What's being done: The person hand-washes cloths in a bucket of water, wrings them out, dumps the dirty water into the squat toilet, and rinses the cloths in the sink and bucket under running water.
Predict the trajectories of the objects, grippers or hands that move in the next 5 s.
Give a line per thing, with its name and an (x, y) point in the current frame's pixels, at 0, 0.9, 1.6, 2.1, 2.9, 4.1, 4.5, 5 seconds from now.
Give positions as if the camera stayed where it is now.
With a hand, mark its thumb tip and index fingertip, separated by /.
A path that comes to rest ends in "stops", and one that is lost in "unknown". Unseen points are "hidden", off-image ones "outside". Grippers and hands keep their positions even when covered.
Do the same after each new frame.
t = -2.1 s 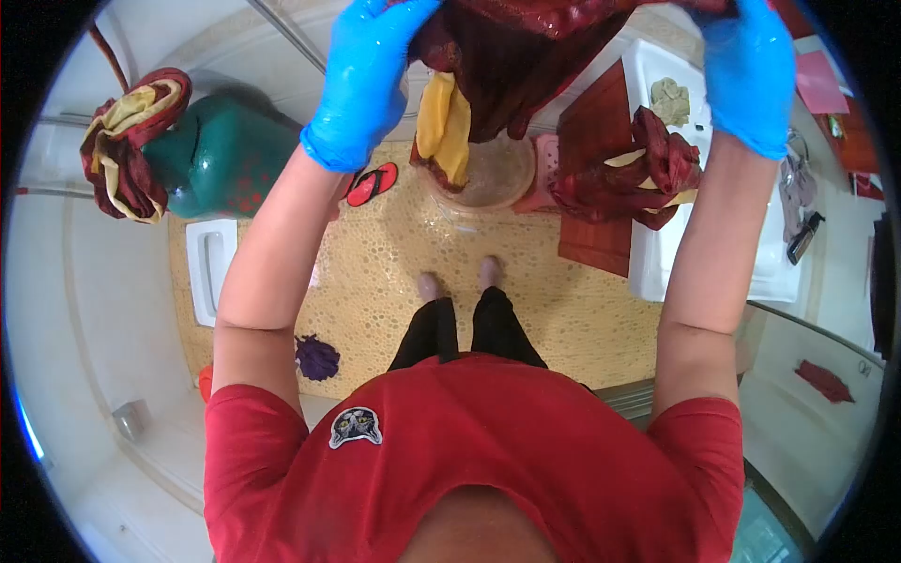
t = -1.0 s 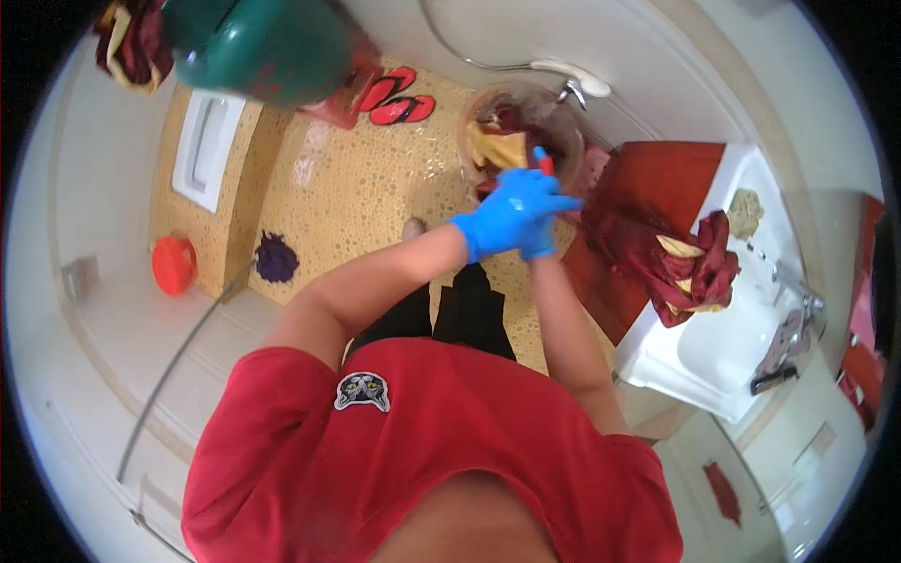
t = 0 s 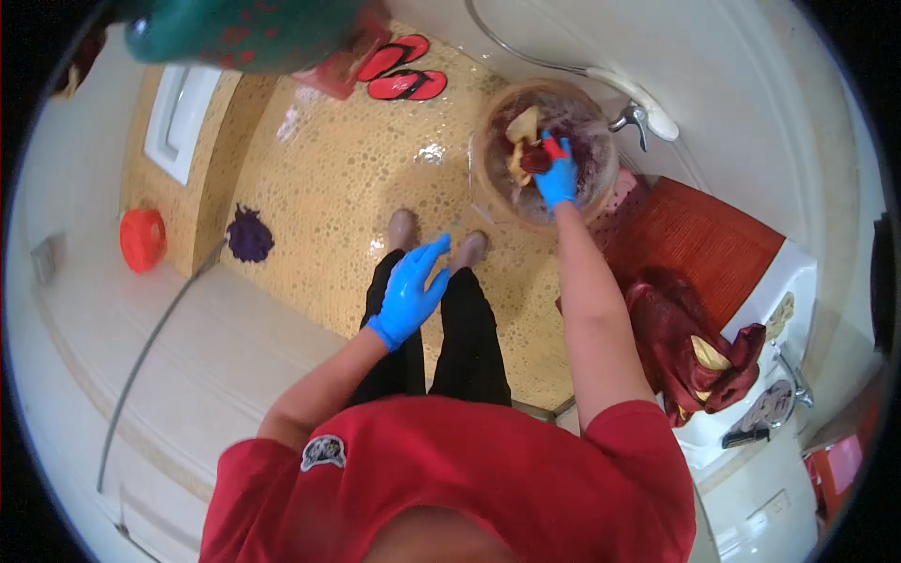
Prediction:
maroon and yellow cloth: (532, 145) (528, 146) (836, 369) (589, 156) (544, 154) (566, 227) (651, 284) (697, 380)
left hand: (449, 273)/(450, 239) (397, 298)/(398, 275) (353, 302)/(354, 280) (359, 301)/(363, 283) (392, 278)/(390, 253) (737, 371)/(736, 340) (753, 482)/(761, 437) (735, 530)/(765, 507)
right hand: (530, 161)/(545, 135) (518, 185)/(523, 182) unknown

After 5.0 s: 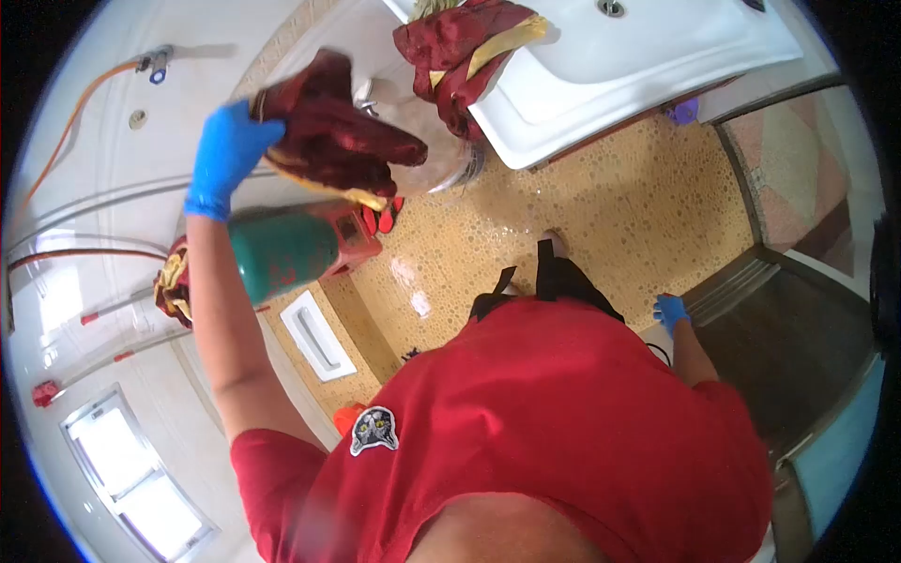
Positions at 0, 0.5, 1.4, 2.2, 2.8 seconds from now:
maroon and yellow cloth: (335, 134) (456, 74) (379, 138) stops
maroon and yellow cloth: (173, 281) (173, 281) (181, 301) (165, 363) (217, 363)
left hand: (277, 122)/(266, 114) (414, 8)/outside (190, 276)/(160, 254) (128, 398)/(122, 392) (174, 403)/(170, 395)
right hand: (655, 295)/(654, 298) (620, 261)/(619, 263) (447, 264)/(457, 263) (386, 248)/(394, 246) (272, 334)/(271, 325)

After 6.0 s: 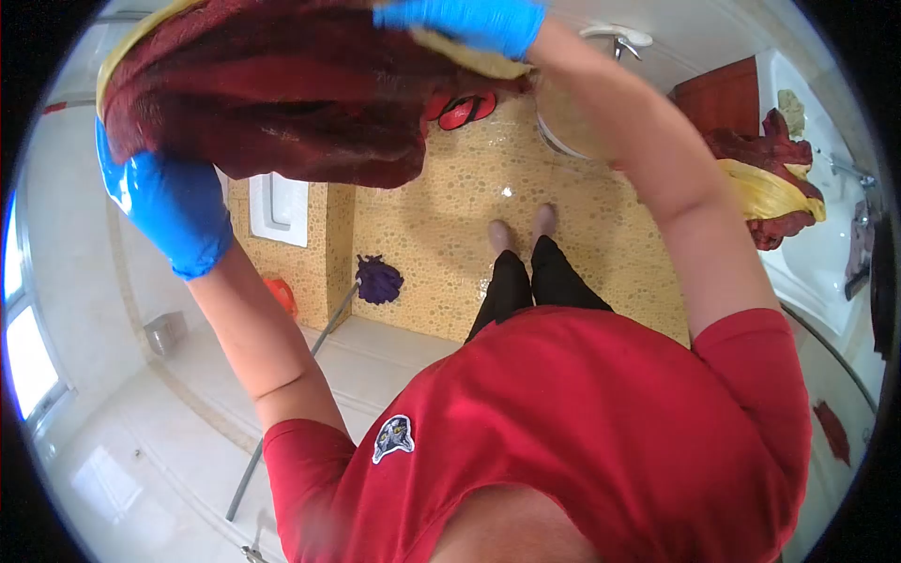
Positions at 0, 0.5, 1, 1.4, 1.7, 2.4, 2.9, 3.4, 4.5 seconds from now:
maroon and yellow cloth: (275, 87) (367, 64) (516, 20) (556, 74) (559, 80) (564, 90) (527, 79) outside (562, 87)
left hand: (161, 98)/(148, 61) (273, 83)/(260, 57) (486, 74)/(429, 32) (458, 218)/(436, 201) (462, 240)/(447, 227) (451, 258)/(444, 251) (424, 312)/(423, 306) (434, 337)/(435, 332) (440, 318)/(441, 315)
right hand: (373, 41)/(338, 17) outside unknown

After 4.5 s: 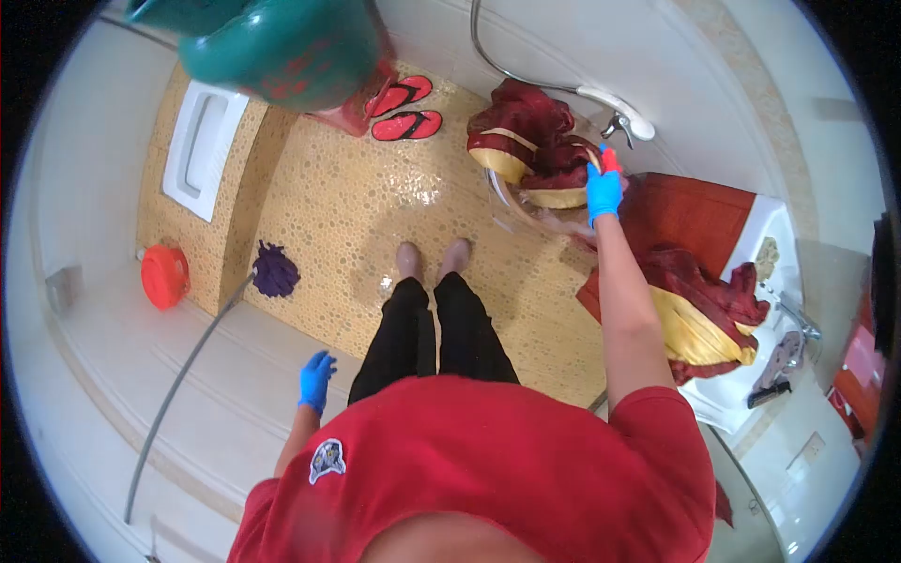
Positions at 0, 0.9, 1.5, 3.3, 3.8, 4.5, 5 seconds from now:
maroon and yellow cloth: (532, 144) (530, 140) (546, 137) hidden (470, 189) (530, 149) (532, 146)
right hand: (587, 164)/(602, 147) (540, 191)/(559, 186) (678, 100)/(663, 91) unknown

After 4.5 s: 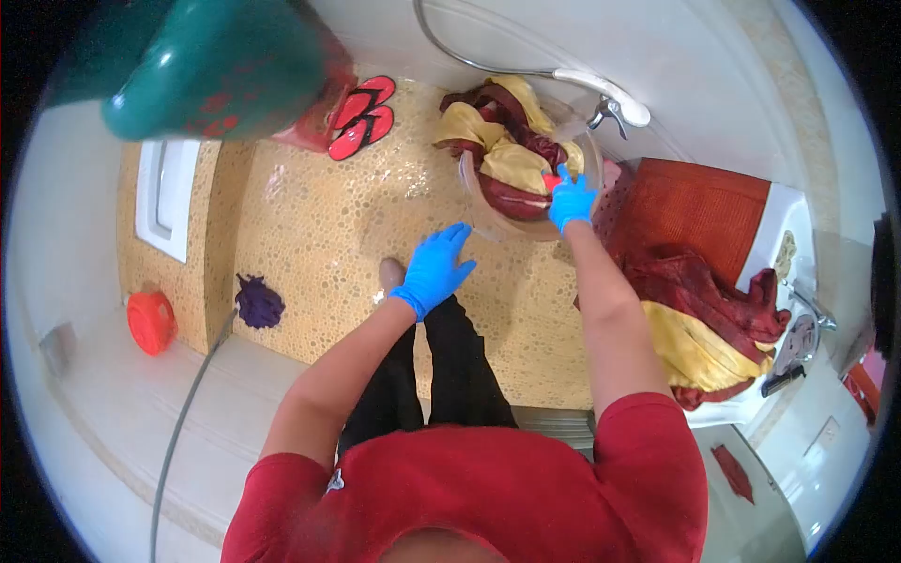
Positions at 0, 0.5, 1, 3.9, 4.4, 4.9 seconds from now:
maroon and yellow cloth: (507, 148) (508, 143) (517, 146) hidden (578, 191) (529, 151)
left hand: (473, 262)/(469, 227) (514, 188)/(528, 164) (508, 182)/(522, 169) unknown
right hand: (557, 203)/(551, 174) (544, 188)/(547, 175) (534, 221)/(546, 211) unknown

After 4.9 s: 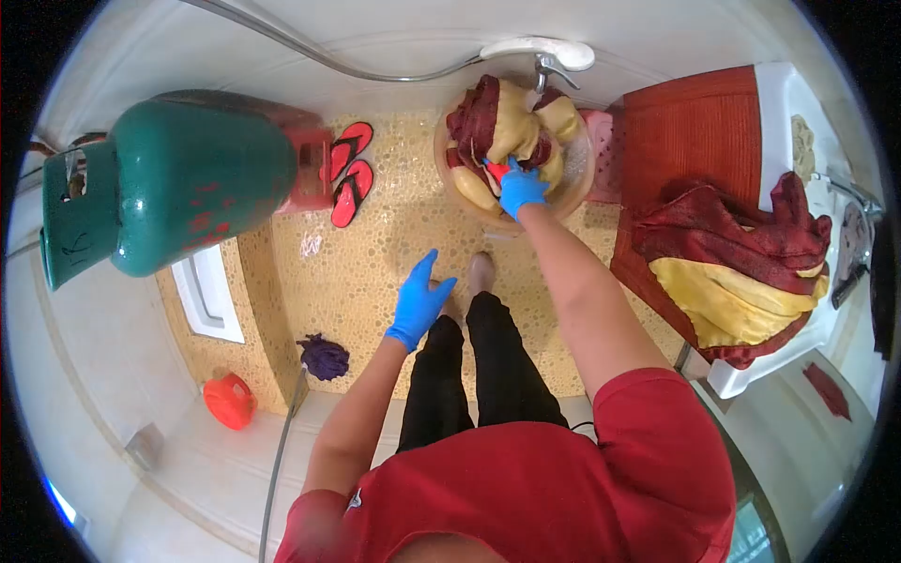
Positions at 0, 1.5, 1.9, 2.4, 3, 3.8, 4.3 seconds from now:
maroon and yellow cloth: (504, 138) (483, 239) (125, 288) (112, 234) (118, 231) (128, 250) (128, 250)
left hand: (453, 282)/(433, 252) (503, 331)/(495, 233) unknown
right hand: (506, 187)/(510, 159) (623, 401)/(623, 373) (603, 373)/(600, 368) (567, 375)/(564, 365) (577, 116)/(582, 119) (554, 116)/(548, 115) (560, 194)/(564, 192)

